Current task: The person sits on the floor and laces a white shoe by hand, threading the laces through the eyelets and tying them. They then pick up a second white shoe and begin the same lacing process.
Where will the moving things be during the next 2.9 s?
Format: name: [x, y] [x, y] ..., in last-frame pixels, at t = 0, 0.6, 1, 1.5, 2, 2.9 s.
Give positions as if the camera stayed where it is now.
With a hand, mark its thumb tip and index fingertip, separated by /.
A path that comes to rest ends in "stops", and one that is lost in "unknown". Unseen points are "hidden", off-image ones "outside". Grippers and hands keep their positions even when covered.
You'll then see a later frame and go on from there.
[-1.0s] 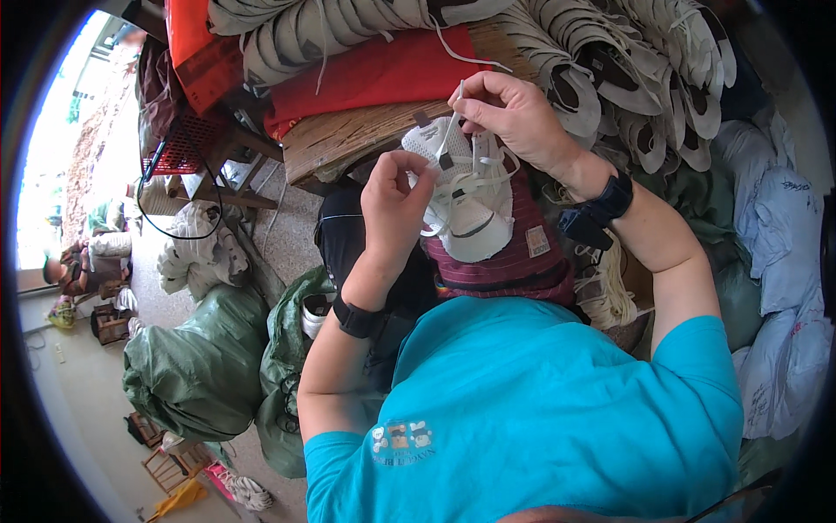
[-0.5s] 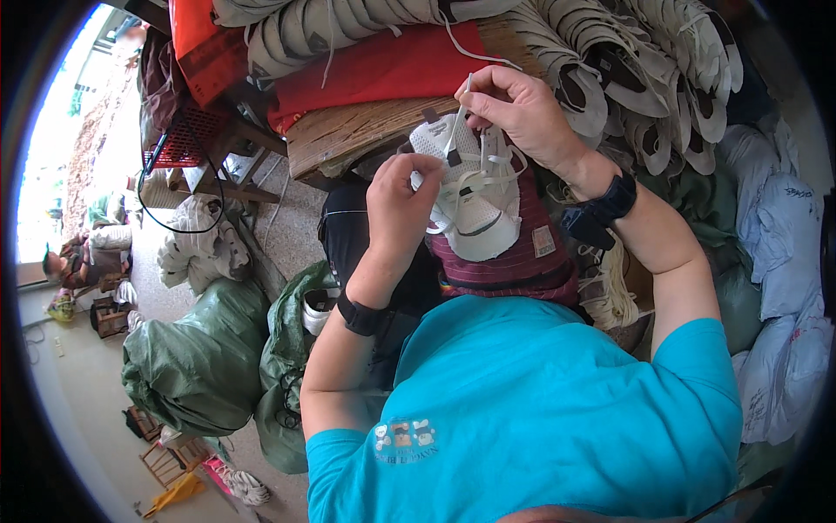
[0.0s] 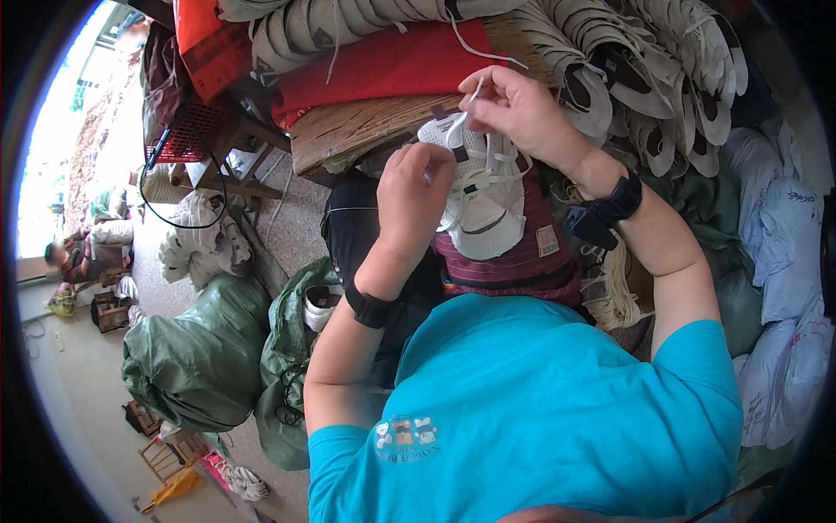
white shoelace: [478, 167] [467, 170] [471, 172] [471, 172] [472, 172] [463, 178]
left hand: [447, 164]/[441, 159] [449, 167]/[441, 161] [455, 166]/[452, 160] [451, 162]/[447, 157] [451, 160]/[447, 155] [458, 211]/[440, 202]
right hand: [470, 107]/[465, 97] [485, 164]/[482, 149] [480, 160]/[482, 148] [478, 159]/[482, 148] [480, 159]/[484, 148] [472, 135]/[470, 132]

